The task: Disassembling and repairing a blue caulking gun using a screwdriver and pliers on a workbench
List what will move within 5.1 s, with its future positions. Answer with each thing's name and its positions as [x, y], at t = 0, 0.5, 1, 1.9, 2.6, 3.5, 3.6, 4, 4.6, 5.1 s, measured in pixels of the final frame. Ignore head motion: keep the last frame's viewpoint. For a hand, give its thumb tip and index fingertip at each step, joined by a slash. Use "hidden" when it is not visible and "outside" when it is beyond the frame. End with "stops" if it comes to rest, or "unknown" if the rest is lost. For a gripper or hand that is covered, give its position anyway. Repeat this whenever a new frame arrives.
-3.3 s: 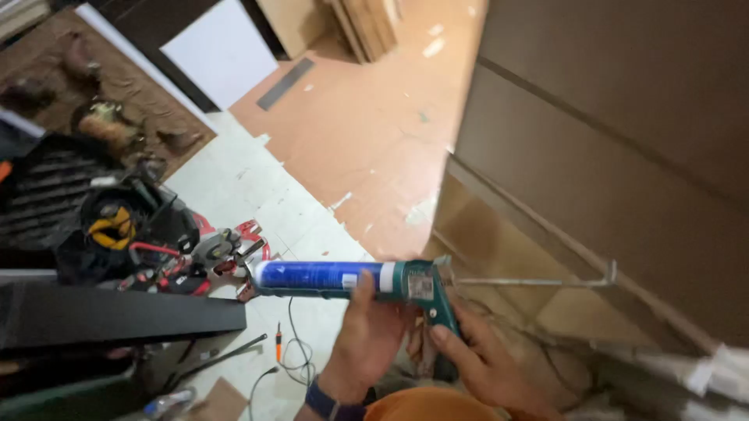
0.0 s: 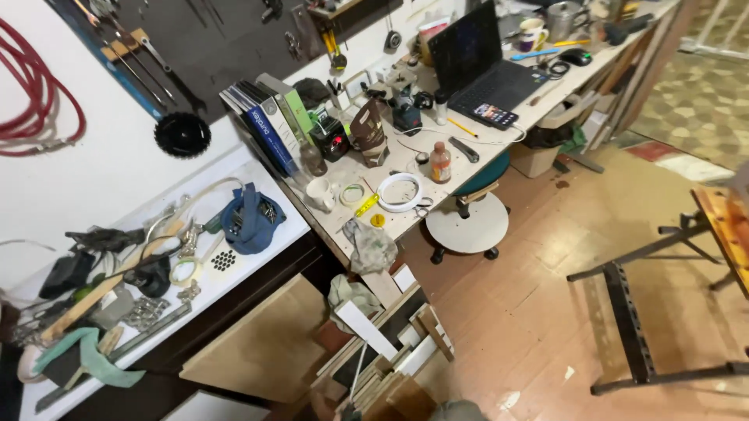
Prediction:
yellow-handled screwdriver: [358, 213] [358, 213] [354, 199] [393, 183] [392, 212] [395, 195] [395, 196] [397, 192] [405, 197] [406, 188]

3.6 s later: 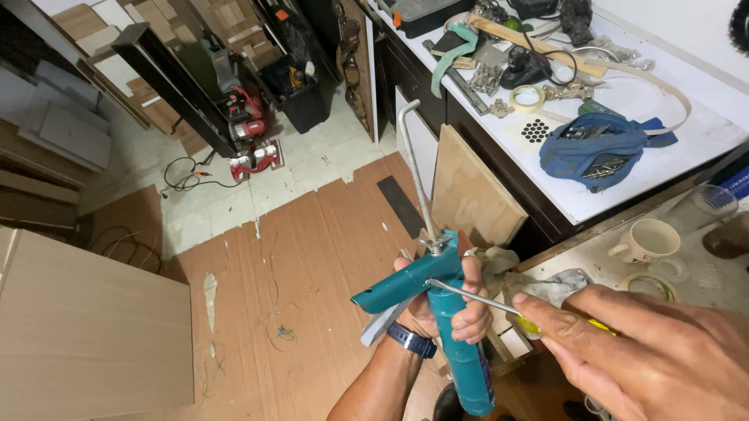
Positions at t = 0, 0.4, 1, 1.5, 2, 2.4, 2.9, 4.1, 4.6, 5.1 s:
teal caulking gun with blue cartridge: [442, 276] [448, 279] [453, 289] [460, 289] [458, 299] [450, 292] [488, 275] [550, 311] [534, 305] [579, 326]
yellow-handled screwdriver: [521, 315] [528, 320] [541, 336] [554, 340] [561, 356] [572, 349] [718, 366] [618, 342] [635, 354] [650, 369]
left hand: [396, 262]/[466, 294] [400, 265]/[472, 297] [415, 277]/[483, 296] [419, 274]/[484, 290] [423, 289]/[483, 302] [415, 279]/[477, 289] [522, 287]/[514, 269] [572, 317]/[565, 301] [566, 317]/[551, 313] [603, 346]/[593, 331]
right hand: [554, 335]/[519, 293] [565, 341]/[525, 298] [569, 382]/[532, 322] [580, 398]/[540, 334] [567, 359]/[592, 362] [582, 362]/[605, 353] [660, 352]/[659, 352] [588, 329]/[591, 327] [603, 332]/[592, 331] [610, 355]/[608, 346]

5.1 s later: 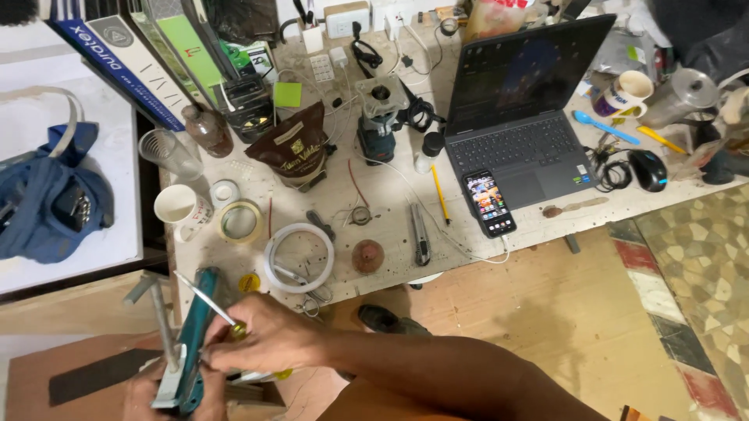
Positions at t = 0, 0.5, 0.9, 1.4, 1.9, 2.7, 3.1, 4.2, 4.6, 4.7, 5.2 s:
teal caulking gun with blue cartridge: [179, 380] [180, 374] [200, 364] [225, 358] [187, 415] outside outside outside outside outside outside
yellow-handled screwdriver: [238, 329] [403, 205] [392, 213] [381, 215] [381, 215] [381, 215] [381, 215] [381, 215] [387, 217] [376, 228] [261, 340]
left hand: [211, 358]/[195, 360] [213, 361]/[197, 365] [238, 340]/[227, 338] [256, 332]/[242, 335] [237, 405]/[213, 387] [188, 405]/[206, 410] [205, 417]/[229, 412] [244, 420]/outside outside outside outside
right hand: [216, 359]/[210, 354] [389, 217]/[394, 217] [385, 221]/[398, 213] [310, 319]/[274, 294] [243, 374]/[218, 375] outside outside outside [386, 238]/[390, 218] unknown

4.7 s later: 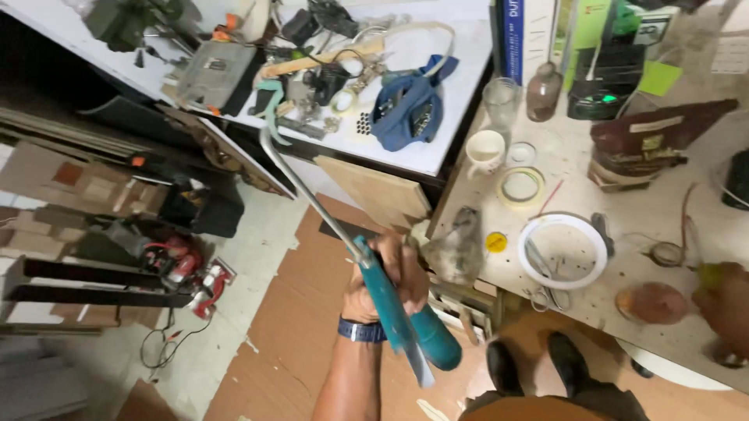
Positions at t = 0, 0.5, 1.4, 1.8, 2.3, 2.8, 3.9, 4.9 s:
teal caulking gun with blue cartridge: [374, 271] [390, 230] [366, 252] [355, 253] [357, 253] [367, 253] [371, 258] [417, 269]
yellow-handled screwdriver: [687, 272] [561, 292] [471, 297] [432, 314] [423, 314] [449, 325] [441, 313] [441, 256]
left hand: [374, 300]/[396, 277] [374, 231]/[392, 211] [355, 257]/[378, 243] [349, 271]/[369, 243] [358, 255]/[370, 249] [357, 264]/[382, 251] [368, 267]/[383, 258] [414, 259]/[438, 239]

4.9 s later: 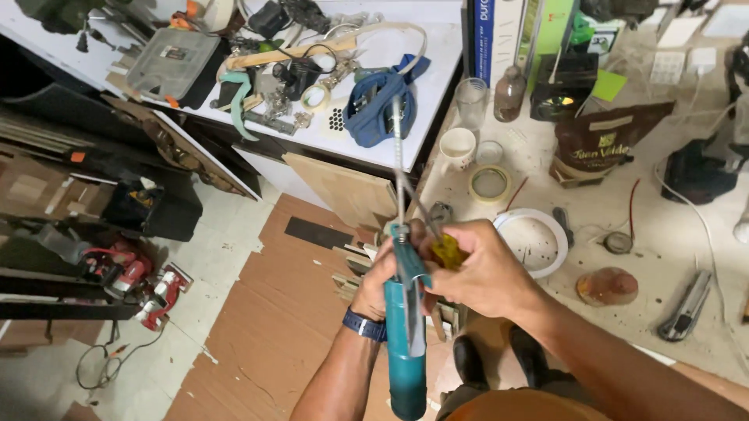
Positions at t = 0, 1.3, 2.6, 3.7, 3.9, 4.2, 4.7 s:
teal caulking gun with blue cartridge: [405, 262] [428, 220] [429, 224] [450, 249] [447, 257] [446, 273] [422, 332]
yellow-handled screwdriver: [441, 243] [505, 241] [471, 215] [483, 235] [473, 242] [479, 254] [471, 296]
left hand: [400, 254]/[422, 233] [405, 198]/[425, 201] [415, 200]/[438, 214] [440, 215]/[456, 224] [443, 225]/[457, 227] [445, 261]/[457, 253] [417, 312]/[442, 339]
right hand: [411, 274]/[422, 277] [462, 251]/[461, 243] [452, 240]/[449, 247] [458, 256]/[458, 261] [452, 257]/[457, 269] [454, 273]/[462, 285] [451, 303]/[447, 304]

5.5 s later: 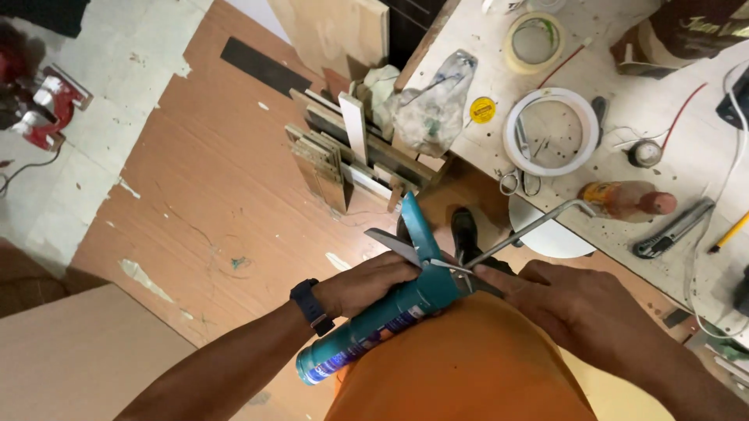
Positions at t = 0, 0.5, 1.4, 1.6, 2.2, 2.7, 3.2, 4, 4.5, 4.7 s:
teal caulking gun with blue cartridge: [433, 288] [440, 293] [452, 289] [454, 288] [459, 279] [462, 283] [463, 282] [447, 291] [436, 296] [434, 295]
yellow-handled screwdriver: [497, 281] [515, 288] [507, 293] [512, 289] [513, 279] [520, 289] [524, 274] [473, 268] [450, 290] [443, 298]
left hand: [422, 271]/[440, 277] [433, 272]/[446, 286] [455, 279]/[472, 267] [452, 277]/[472, 261] [456, 267]/[474, 249] [461, 269]/[478, 256] [448, 244]/[475, 256] [443, 284]/[441, 274] [431, 273]/[442, 233] [435, 270]/[453, 256]
right hand: [515, 305]/[489, 286] [524, 307]/[483, 273] [521, 326]/[480, 278] [502, 301]/[486, 275] [504, 283]/[514, 274] [513, 296]/[502, 293] [518, 280]/[530, 297] [457, 276]/[486, 302] [448, 287]/[456, 282] [456, 281]/[457, 279]

